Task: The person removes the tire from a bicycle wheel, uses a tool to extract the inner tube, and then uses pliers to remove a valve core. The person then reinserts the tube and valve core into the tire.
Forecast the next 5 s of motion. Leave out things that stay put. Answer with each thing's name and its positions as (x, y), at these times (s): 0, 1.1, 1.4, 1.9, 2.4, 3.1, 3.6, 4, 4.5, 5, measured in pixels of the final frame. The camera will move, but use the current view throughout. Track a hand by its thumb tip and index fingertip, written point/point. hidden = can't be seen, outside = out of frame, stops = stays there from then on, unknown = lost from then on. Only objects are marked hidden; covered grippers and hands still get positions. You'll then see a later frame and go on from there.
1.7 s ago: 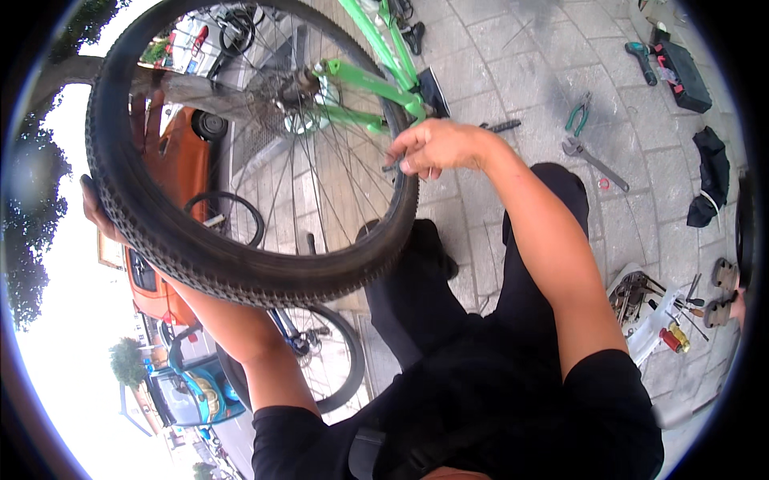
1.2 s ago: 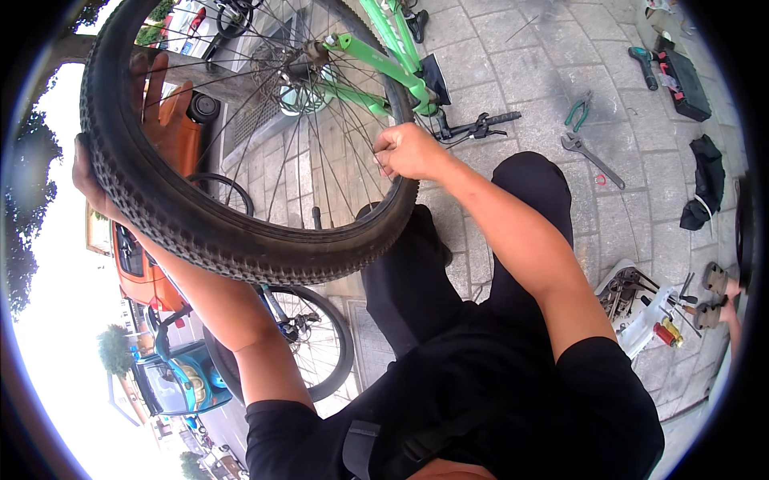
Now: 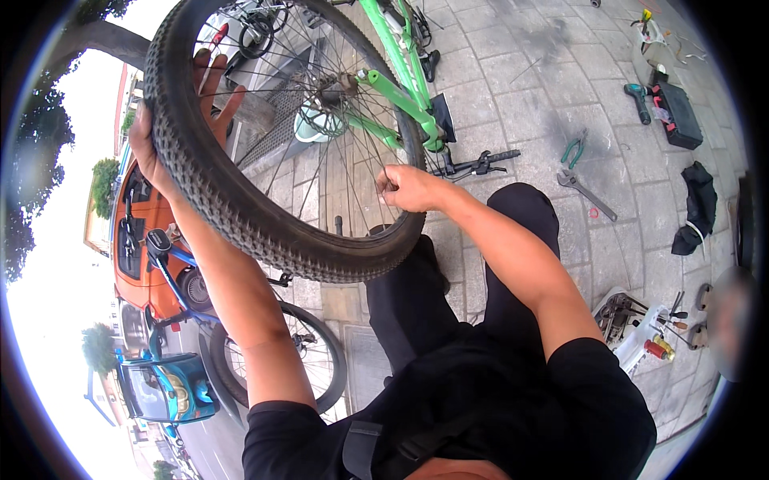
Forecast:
left hand: (133, 114)/(180, 58) (159, 153)/(190, 85) (149, 159)/(183, 83) (186, 155)/(199, 125) (345, 175)/(341, 170) (354, 167)/(345, 162) (344, 171)/(346, 165) (356, 164)/(349, 158) (361, 148)/(349, 166) (356, 148)/(355, 164)
right hand: (383, 199)/(382, 193) (395, 165)/(390, 164) (374, 199)/(368, 202) (377, 207)/(367, 192) (368, 209)/(360, 192) (377, 203)/(376, 201) (385, 198)/(386, 194) (381, 204)/(370, 190) (381, 201)/(370, 189) (382, 199)/(369, 181)

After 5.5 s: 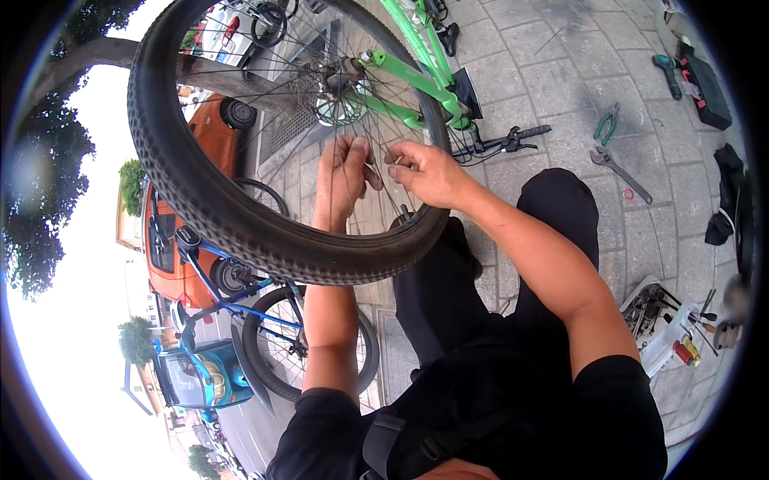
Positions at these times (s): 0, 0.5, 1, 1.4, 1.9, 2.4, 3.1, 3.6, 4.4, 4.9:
bicycle wheel with knobby black tire: (291, 130) (289, 133) (288, 134) (287, 138) (287, 147) (285, 152) (285, 167) (280, 176) (279, 178) (274, 182)
left hand: (362, 137)/(366, 151) (356, 141)/(365, 150) (353, 145)/(364, 142) (341, 159)/(358, 150) (353, 180)/(369, 172) (370, 199)/(385, 174) (384, 196)/(398, 204) (385, 193)/(399, 199) (374, 198)/(398, 198) (379, 206)/(401, 211)
right hand: (394, 172)/(390, 161) (401, 171)/(397, 161) (406, 167)/(401, 156) (406, 164)/(405, 155) (414, 153)/(413, 146) (417, 152)/(415, 146) (412, 219)/(409, 222) (403, 228)/(402, 230) (401, 213)/(389, 200) (395, 216)/(383, 200)

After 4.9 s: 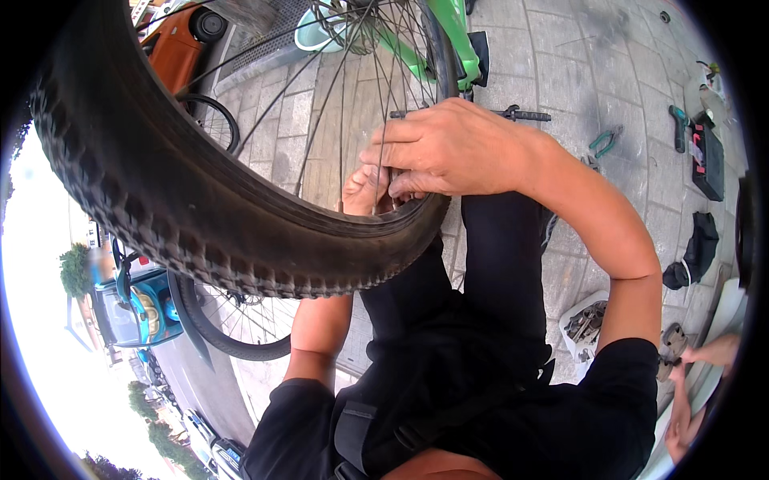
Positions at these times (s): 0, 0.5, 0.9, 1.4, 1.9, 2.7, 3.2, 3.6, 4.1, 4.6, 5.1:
bicycle wheel with knobby black tire: (246, 108) (252, 128) (247, 124) (249, 128) (247, 126) (247, 118) (255, 110) (254, 108) (253, 102) (279, 93) (352, 7)
left hand: (377, 164)/(402, 175) (381, 203)/(400, 202) (375, 200)/(392, 204) (385, 198)/(400, 202) (388, 192)/(403, 197) (395, 189)/(411, 187) (400, 185)/(410, 198) (399, 181)/(415, 190) (398, 186)/(413, 190) (409, 189)/(420, 186) (416, 168)/(435, 160)
right hand: (402, 184)/(390, 160) (408, 187)/(409, 167) (405, 184)/(404, 166) (402, 187)/(410, 162) (402, 182)/(412, 168) (404, 172)/(403, 165) (409, 168)/(412, 159) (411, 172)/(411, 164) (405, 169)/(405, 162) (418, 166)/(422, 157) (416, 163)/(419, 158)

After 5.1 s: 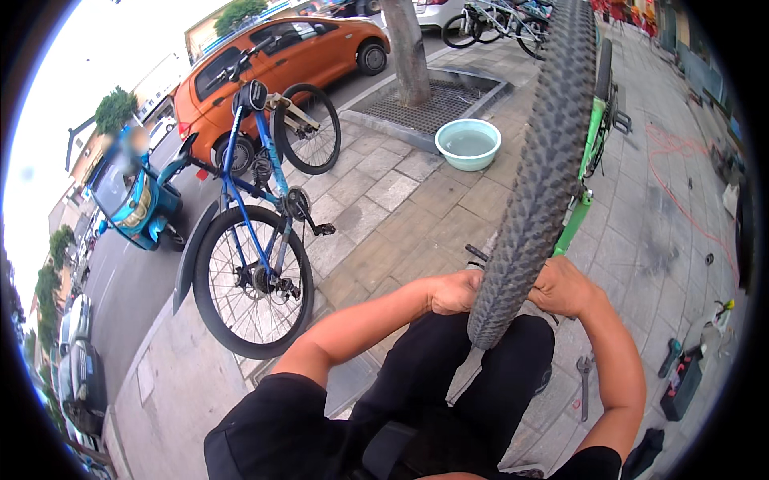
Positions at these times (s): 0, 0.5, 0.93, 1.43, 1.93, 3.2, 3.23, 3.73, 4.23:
bicycle wheel with knobby black tire: (541, 174) (542, 170) (540, 171) (540, 173) (555, 177) (509, 240) (512, 239) (510, 160) (477, 149)
left hand: (501, 296)/(511, 299) (500, 307)/(517, 292) (497, 306)/(508, 297) (498, 300)/(499, 299) (501, 303)/(516, 301) (498, 300)/(484, 300) (496, 299)/(482, 300) (486, 315)/(484, 319) (482, 303)/(481, 309)
right hand: (515, 292)/(514, 291) (516, 294)/(510, 286) (520, 294)/(509, 282) (527, 289)/(509, 279) (534, 290)/(527, 272) (614, 368)/(615, 370) (608, 376)/(605, 380) (544, 444)/(556, 434) (554, 414)/(556, 414)

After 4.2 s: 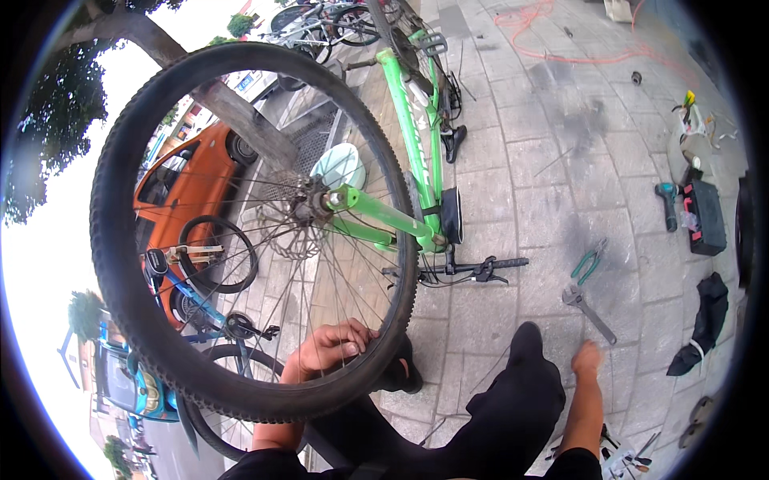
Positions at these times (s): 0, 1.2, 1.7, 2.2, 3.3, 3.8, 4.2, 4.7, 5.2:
bicycle wheel with knobby black tire: (255, 230) (267, 262) (252, 270) (255, 264) (262, 271) (265, 270) (269, 265) (272, 263) (288, 269)
small red spoke wrench: hidden (348, 344) (334, 347) (322, 359) (319, 362) (315, 360) (312, 365) (312, 365) (337, 349)
left hand: (357, 348)/(362, 353) (359, 337)/(367, 341) (345, 331)/(353, 337) (348, 332)/(356, 331) (347, 332)/(356, 328) (348, 332)/(357, 329) (345, 327)/(356, 318) (342, 324)/(357, 314) (355, 327)/(360, 332)
right hand: (583, 351)/(586, 348) (377, 327)/(381, 317) (368, 334)/(362, 323) (355, 338)/(349, 330) (358, 333)/(351, 328) (356, 332)/(350, 325) (352, 338)/(341, 329) (347, 340)/(348, 330) (373, 344)/(378, 336)

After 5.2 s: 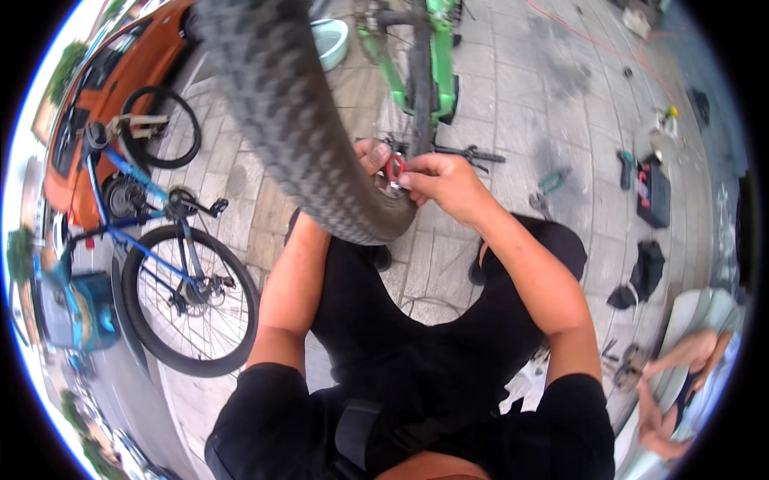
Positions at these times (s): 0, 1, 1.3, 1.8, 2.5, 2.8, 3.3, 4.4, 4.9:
bicycle wheel with knobby black tire: (324, 84) (415, 41) (412, 41) (418, 23) (348, 26) (345, 24) (349, 20) (374, 28) (377, 21)
left hand: (395, 159)/(396, 168) (417, 150)/(417, 161) (402, 154)/(406, 158) (424, 157)/(422, 156) (390, 158)/(391, 163) (389, 159)/(393, 161) (387, 154)/(401, 157) (415, 162)/(401, 164) (403, 161)/(403, 164)
right hand: (410, 182)/(409, 178) (436, 164)/(425, 152) (424, 175)/(413, 160) (430, 176)/(419, 166) (401, 178)/(389, 174) (397, 178)/(385, 178) (398, 175)/(389, 177) (411, 178)/(400, 178) (411, 174)/(400, 173)

